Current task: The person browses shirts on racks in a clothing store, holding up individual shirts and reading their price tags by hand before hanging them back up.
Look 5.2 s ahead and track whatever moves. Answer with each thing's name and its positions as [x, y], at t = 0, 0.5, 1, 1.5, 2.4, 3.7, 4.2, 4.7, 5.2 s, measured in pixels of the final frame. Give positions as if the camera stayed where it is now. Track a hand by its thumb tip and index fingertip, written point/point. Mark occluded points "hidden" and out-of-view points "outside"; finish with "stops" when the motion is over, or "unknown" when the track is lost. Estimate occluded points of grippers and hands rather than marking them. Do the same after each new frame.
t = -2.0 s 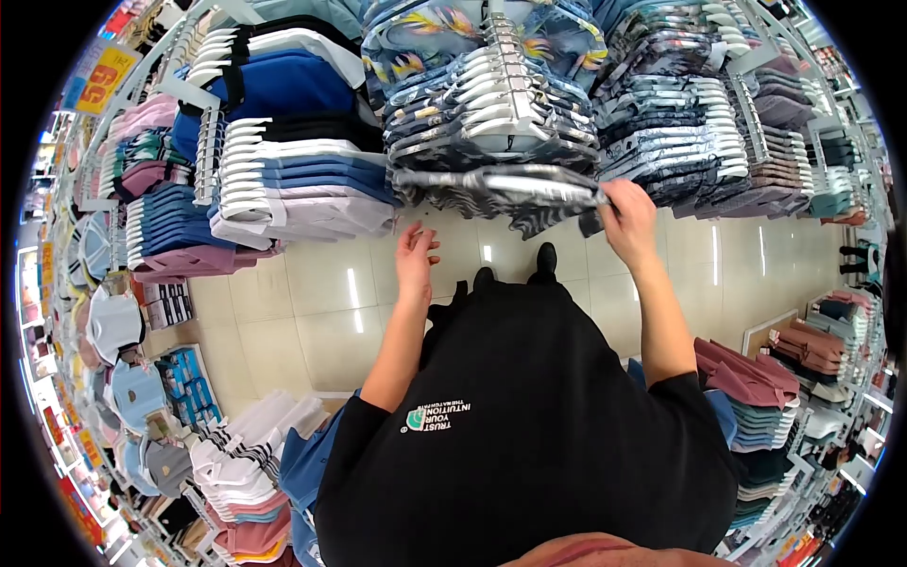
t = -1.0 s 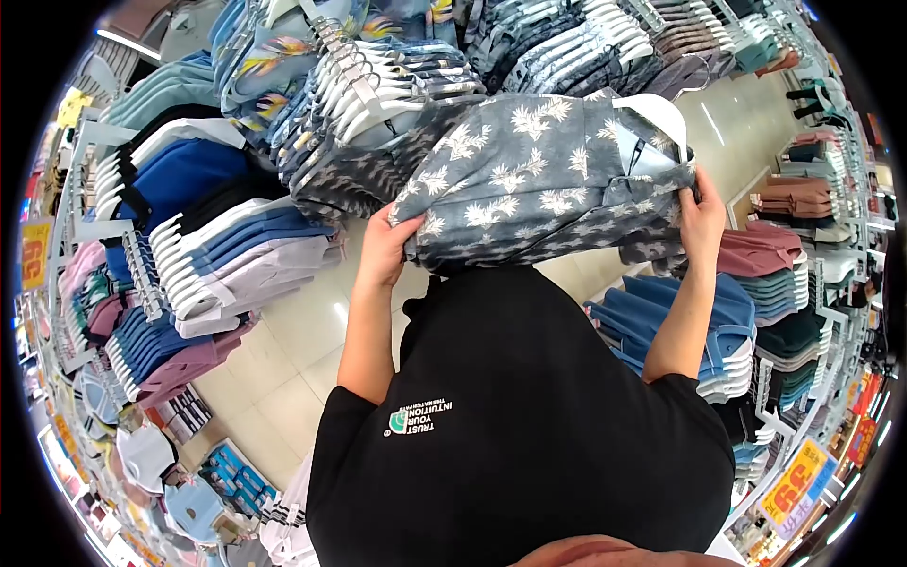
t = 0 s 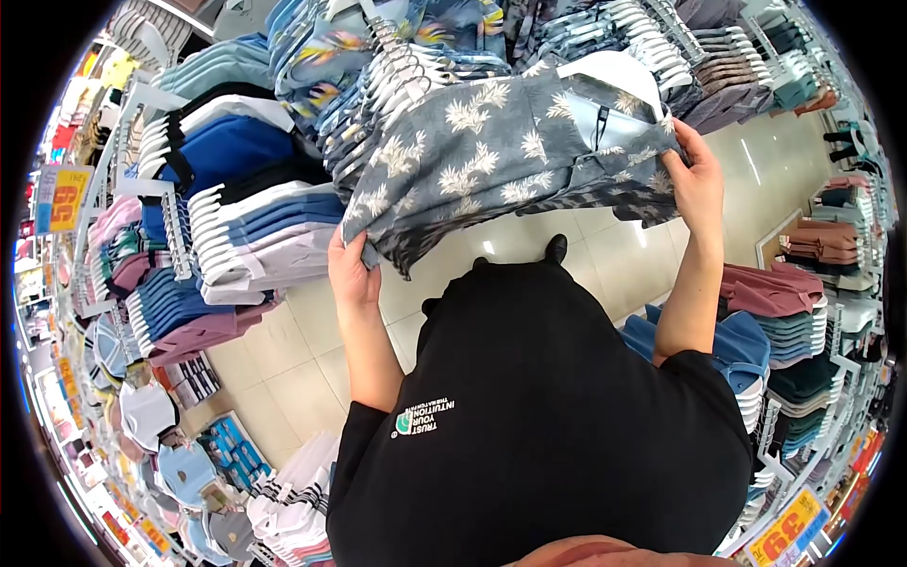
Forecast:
gray leaf-print shirt on hanger: [510, 156] [508, 161] [506, 167] [510, 163] [518, 172] [507, 178] [455, 191] [449, 186] [441, 180]
left hand: [357, 226]/[360, 208] [348, 215]/[350, 201] [354, 222]/[354, 212] [341, 224]/[350, 213] [358, 229]/[378, 214] [391, 229]/[393, 218] [371, 248]/[376, 245] [378, 258]/[381, 256] [389, 251]/[392, 250]
right hand: [663, 146]/[664, 119] [669, 150]/[673, 126] [665, 152]/[669, 131] [682, 153]/[690, 136] [673, 158]/[680, 141] [630, 160]/[633, 139] [525, 136]/[512, 118] [509, 142]/[503, 126] [727, 282]/[714, 247]

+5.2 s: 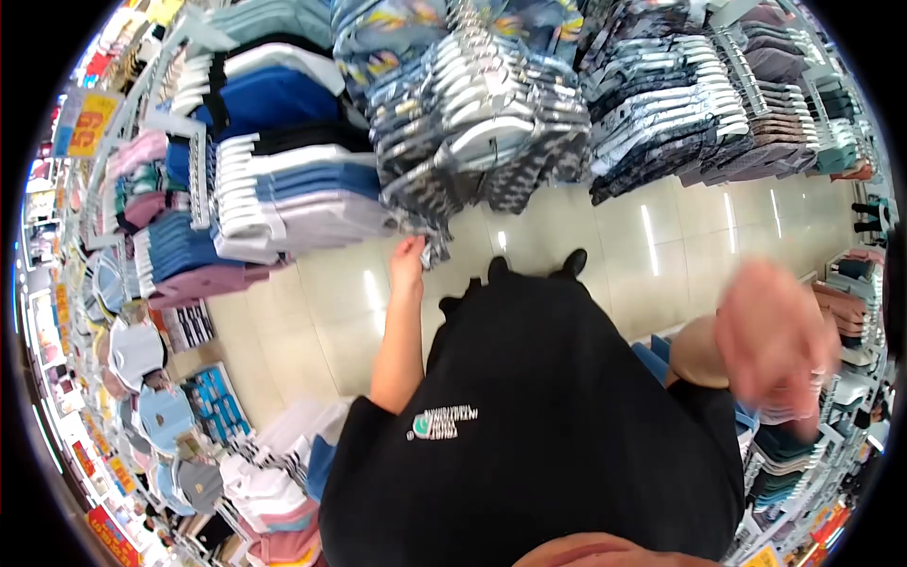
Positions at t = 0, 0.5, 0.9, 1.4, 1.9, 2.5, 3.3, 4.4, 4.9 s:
left hand: [420, 236]/[423, 236] [426, 234]/[429, 235] [423, 234]/[426, 236] [413, 234]/[417, 235] [400, 238]/[405, 237] [421, 270]/[416, 274] [368, 269]/[370, 269] [293, 308]/[299, 307] [297, 261]/[295, 256]

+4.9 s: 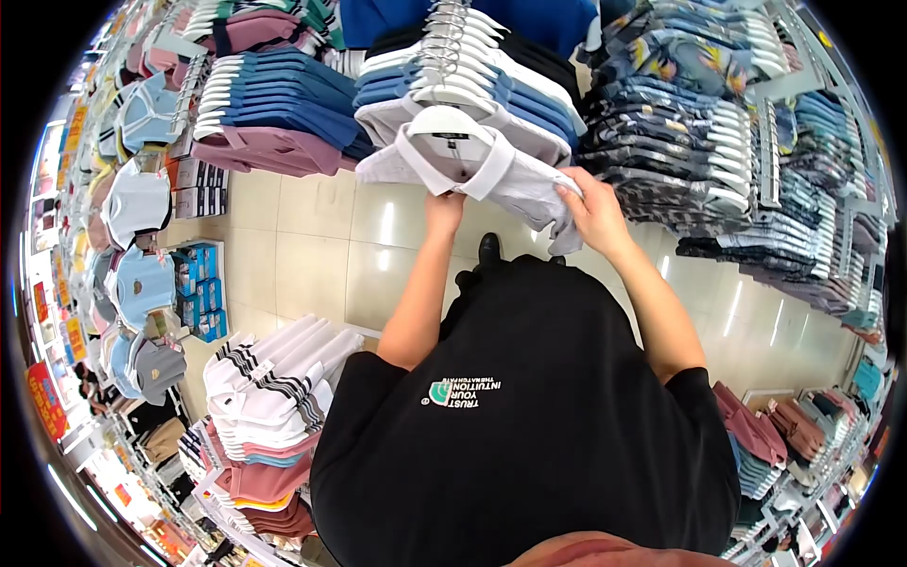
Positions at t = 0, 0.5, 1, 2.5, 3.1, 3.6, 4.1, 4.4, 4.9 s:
light gray polo shirt on hanger: [475, 173] [486, 135] [560, 137] [485, 189] [480, 180] [485, 187] [479, 190] [471, 189] [464, 186]
left hand: [465, 183]/[454, 174] [462, 177]/[443, 158] [503, 212]/[506, 179] [477, 294]/[466, 287] [505, 252]/[504, 238] [455, 189]/[499, 172] [457, 196]/[506, 178] [457, 203]/[501, 183] [416, 208]/[453, 187]
right hand: [560, 187]/[558, 175] [694, 175]/[673, 161] [737, 156]/[720, 142] [573, 172]/[574, 163] [557, 215]/[556, 208] [567, 212]/[537, 219] [535, 233]/[533, 193] [513, 250]/[519, 209] [551, 228]/[543, 219]

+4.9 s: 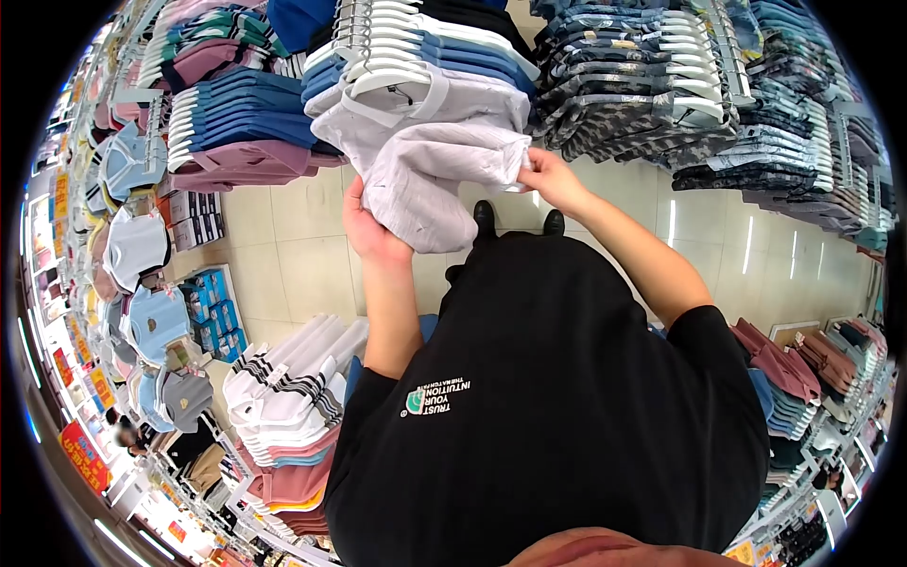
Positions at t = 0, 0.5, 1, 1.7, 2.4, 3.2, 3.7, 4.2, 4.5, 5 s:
light gray polo shirt on hanger: [425, 153] [434, 159] [431, 133] [434, 140] [427, 131] stops
white and orange price tag: hidden hidden hidden hidden [498, 180] [505, 189] [511, 193] stops
left hand: [359, 179]/[392, 151] [414, 210]/[409, 204] [496, 207]/[493, 182] [483, 179]/[498, 168] [466, 158]/[492, 150] [482, 166]/[502, 159] [492, 170]/[511, 167] [503, 174]/[505, 171] stops
right hand: [508, 171]/[500, 165] [512, 218]/[498, 201] [507, 199]/[498, 175] [540, 185]/[530, 164] [538, 196]/[525, 175] [533, 201]/[520, 168] [532, 199]/[518, 168] [533, 189]/[522, 169] stops

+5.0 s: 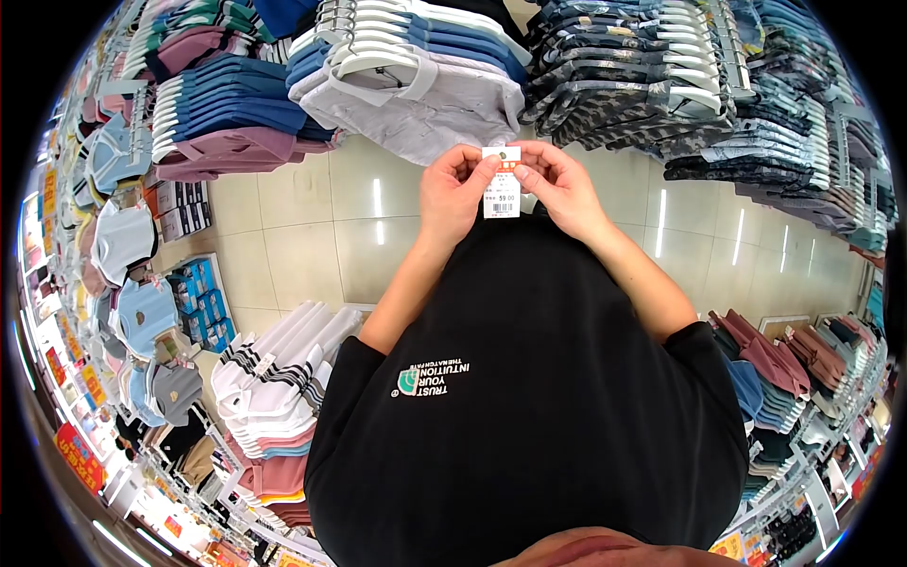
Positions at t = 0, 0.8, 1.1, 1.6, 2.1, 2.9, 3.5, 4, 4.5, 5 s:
left hand: [494, 159]/[495, 164] [492, 161]/[497, 168] [495, 172]/[497, 176] [442, 190]/[441, 187] [394, 283]/[395, 287] [396, 208]/[401, 213] [365, 241]/[369, 247] [309, 296]/[312, 299] [290, 292]/[293, 293] [263, 290]/[267, 290]
right hand: [520, 170]/[508, 150] [511, 172]/[501, 149] [509, 176]/[503, 151] [534, 187]/[531, 173] [551, 217]/[550, 208] [542, 197]/[538, 188] [528, 188]/[524, 182] [348, 185]/[353, 176] [183, 186]/[181, 169] [184, 171]/[190, 155]

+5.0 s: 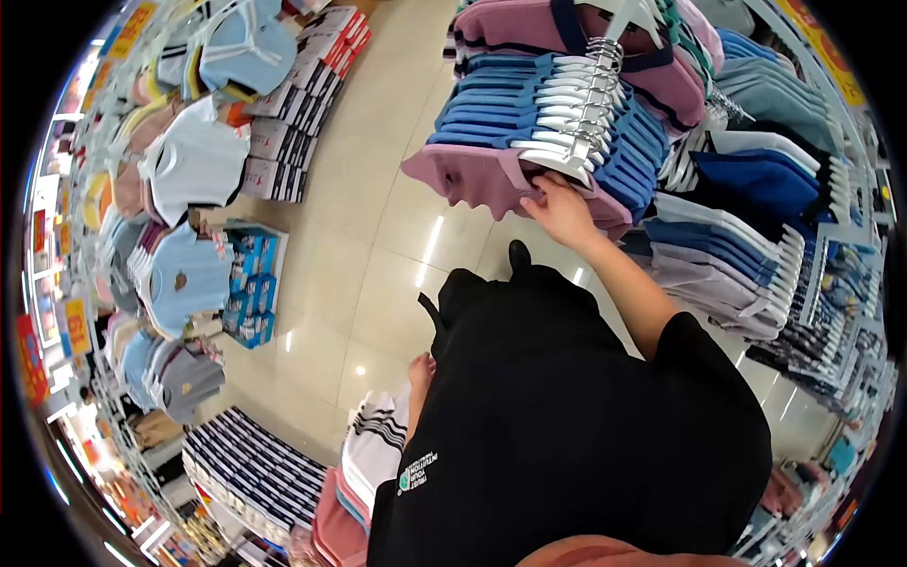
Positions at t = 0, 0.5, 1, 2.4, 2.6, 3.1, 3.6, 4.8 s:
navy and white hang tags: hidden hidden hidden [546, 240] [547, 242] [529, 234] [531, 239] [542, 249]
left hand: [429, 353]/[431, 354] [432, 187]/[433, 184] [501, 223]/[505, 205] [540, 239]/[544, 245] [532, 236]/[542, 245] [509, 232]/[524, 232] [506, 234]/[526, 234] [512, 248]/[533, 244]
right hand: [525, 203]/[535, 182] [514, 210]/[530, 205] [530, 216]/[538, 208] [554, 271]/[568, 244] [557, 272]/[567, 247] [541, 271]/[547, 249] [541, 274]/[551, 256] [571, 276]/[568, 264]

